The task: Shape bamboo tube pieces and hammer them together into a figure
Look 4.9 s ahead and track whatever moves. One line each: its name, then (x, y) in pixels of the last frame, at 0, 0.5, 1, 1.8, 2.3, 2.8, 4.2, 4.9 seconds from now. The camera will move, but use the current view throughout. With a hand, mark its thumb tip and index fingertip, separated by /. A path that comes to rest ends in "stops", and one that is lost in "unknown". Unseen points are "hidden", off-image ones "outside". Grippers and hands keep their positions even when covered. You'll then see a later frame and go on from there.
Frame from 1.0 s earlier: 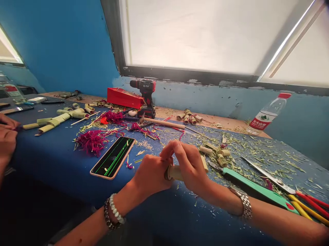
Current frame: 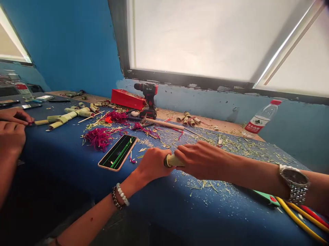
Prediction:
dark-banded bamboo tube: (167, 161) (168, 164) (167, 162) (166, 163) (165, 164) (161, 149) (177, 160) (172, 148)
wide green bamboo tube: (175, 161) (175, 162) (175, 163) (170, 169) (168, 161) (173, 145) (212, 165) (218, 184)
narrow whittled bamboo tube: hidden hidden hidden hidden hidden hidden (207, 162) (205, 184)
left hand: (173, 164)/(169, 163) (173, 164)/(169, 164) (173, 164)/(170, 162) (170, 166)/(168, 169) (169, 161)/(168, 160) (181, 154)/(173, 147) (187, 166)/(186, 155) (210, 190)/(197, 178)
right hand: (179, 164)/(182, 161) (176, 167)/(177, 166) (175, 169)/(179, 164) (171, 157)/(159, 169) (163, 142)/(155, 157) (197, 142)/(194, 145) (218, 165)/(202, 158) (213, 203)/(210, 178)

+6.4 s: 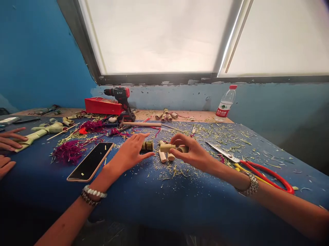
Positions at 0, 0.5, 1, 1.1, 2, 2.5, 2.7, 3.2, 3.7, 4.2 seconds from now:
dark-banded bamboo tube: (147, 146) (156, 147) (172, 142) (172, 144) (175, 150) (175, 150) (175, 149) (174, 143) (171, 152) (173, 155)
wide green bamboo tube: (182, 148) (193, 140) (202, 145) (199, 147) hidden hidden (200, 148) (198, 146) hidden hidden
narrow whittled bamboo tube: (167, 148) (176, 137) (185, 140) (182, 142) (182, 148) (183, 146) (183, 145) (185, 142) (181, 152) (181, 154)
left hand: (154, 152)/(151, 137) (164, 150)/(163, 146) (185, 152)/(177, 143) (186, 153)/(177, 144) (180, 148)/(177, 147) (183, 149)/(177, 148) (183, 149)/(176, 148) (178, 147)/(178, 140) (178, 155)/(174, 149) (180, 162)/(174, 153)
right hand: (170, 151)/(169, 145) (181, 142)/(172, 136) (191, 145)/(184, 140) (190, 147)/(182, 140) (191, 149)/(181, 146) (187, 149)/(180, 148) (186, 149)/(179, 147) (185, 149)/(180, 141) (185, 154)/(183, 152) (183, 157)/(187, 159)

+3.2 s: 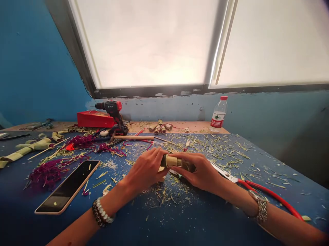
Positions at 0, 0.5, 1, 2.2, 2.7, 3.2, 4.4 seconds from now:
dark-banded bamboo tube: (163, 161) (161, 172) (163, 175) (157, 161) (157, 167) (157, 169) (161, 172)
wide green bamboo tube: (188, 166) hidden hidden (188, 163) (179, 164) (177, 165) (175, 169)
narrow whittled bamboo tube: (173, 162) (170, 173) (171, 175) (169, 160) (168, 165) (167, 167) (168, 170)
left hand: (167, 167)/(167, 159) (168, 176)/(164, 169) (171, 184)/(163, 173) (169, 168)/(164, 157) (165, 170)/(166, 163) (165, 173)/(164, 165) (173, 178)/(166, 164)
right hand: (173, 170)/(168, 160) (174, 176)/(172, 173) (172, 180)/(177, 181) (181, 171)/(177, 156) (180, 170)/(175, 162) (179, 171)/(170, 162) (175, 176)/(168, 166)

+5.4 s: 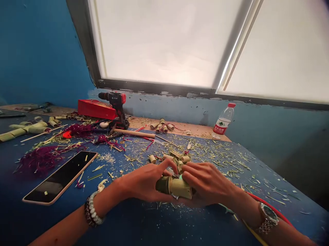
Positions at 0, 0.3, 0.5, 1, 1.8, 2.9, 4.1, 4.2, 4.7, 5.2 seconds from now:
dark-banded bamboo tube: (163, 184) (166, 184) (166, 179) (167, 171) (168, 176) (160, 168) (132, 138) (135, 149) (127, 156) (131, 159)
wide green bamboo tube: (180, 188) (183, 186) (181, 178) (179, 169) (179, 171) (179, 166) (197, 148) (197, 150) (183, 160) (162, 205)
narrow whittled bamboo tube: hidden hidden hidden hidden hidden (169, 164) (189, 143) (197, 142) (183, 157) (171, 203)
left hand: (176, 205)/(176, 175) (177, 200)/(176, 175) (177, 190)/(173, 170) (176, 172)/(172, 164) (177, 175)/(176, 162) (168, 170)/(168, 162) (138, 139)/(139, 135) (138, 147)/(139, 143) (136, 155)/(136, 152) (160, 225)/(169, 209)
right hand: (177, 196)/(185, 185) (176, 195)/(188, 189) (175, 184)/(187, 185) (179, 164)/(188, 185) (173, 169)/(178, 177) (178, 170)/(174, 161) (192, 152)/(199, 144) (190, 152)/(193, 140) (176, 167)/(173, 159) (161, 221)/(177, 212)

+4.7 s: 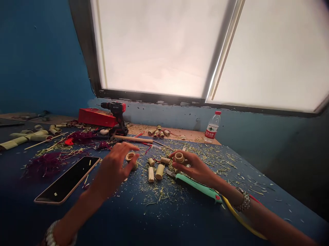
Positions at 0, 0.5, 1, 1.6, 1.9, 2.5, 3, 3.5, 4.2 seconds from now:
wide green bamboo tube: (179, 159) (163, 197) (162, 214) (142, 188) (139, 188) (145, 187) (147, 187) stops
narrow whittled bamboo tube: (179, 156) (171, 192) (170, 204) (173, 179) (182, 196) (182, 196) (185, 201) (176, 222) (160, 220)
short pale bamboo tube: (160, 172) (160, 172) (160, 172) (160, 172) (160, 172) (194, 197) (199, 204) (194, 225) (183, 226)
left hand: (140, 155)/(140, 153) (162, 210)/(169, 196) (167, 213)/(156, 217) (145, 190)/(146, 182) (144, 192)/(145, 182) (154, 193)/(154, 171) (182, 210)/(180, 198) (167, 224)/(170, 220) (165, 235)/(165, 194)
right hand: (174, 164)/(171, 159) (163, 206)/(176, 199) (164, 211)/(188, 222) (175, 176)/(169, 168) (165, 174)/(159, 172) (196, 203)/(187, 191) (187, 211)/(189, 204) (183, 229)/(192, 226) (165, 233)/(172, 234)

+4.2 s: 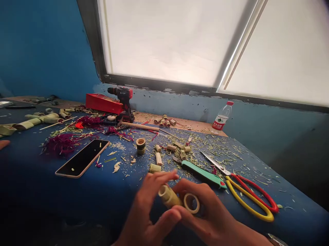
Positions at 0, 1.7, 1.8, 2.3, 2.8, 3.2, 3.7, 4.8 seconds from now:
narrow whittled bamboo tube: (169, 197) hidden hidden hidden hidden outside (182, 230) (166, 207)
short pale bamboo tube: (191, 203) hidden hidden hidden hidden hidden hidden (176, 165)

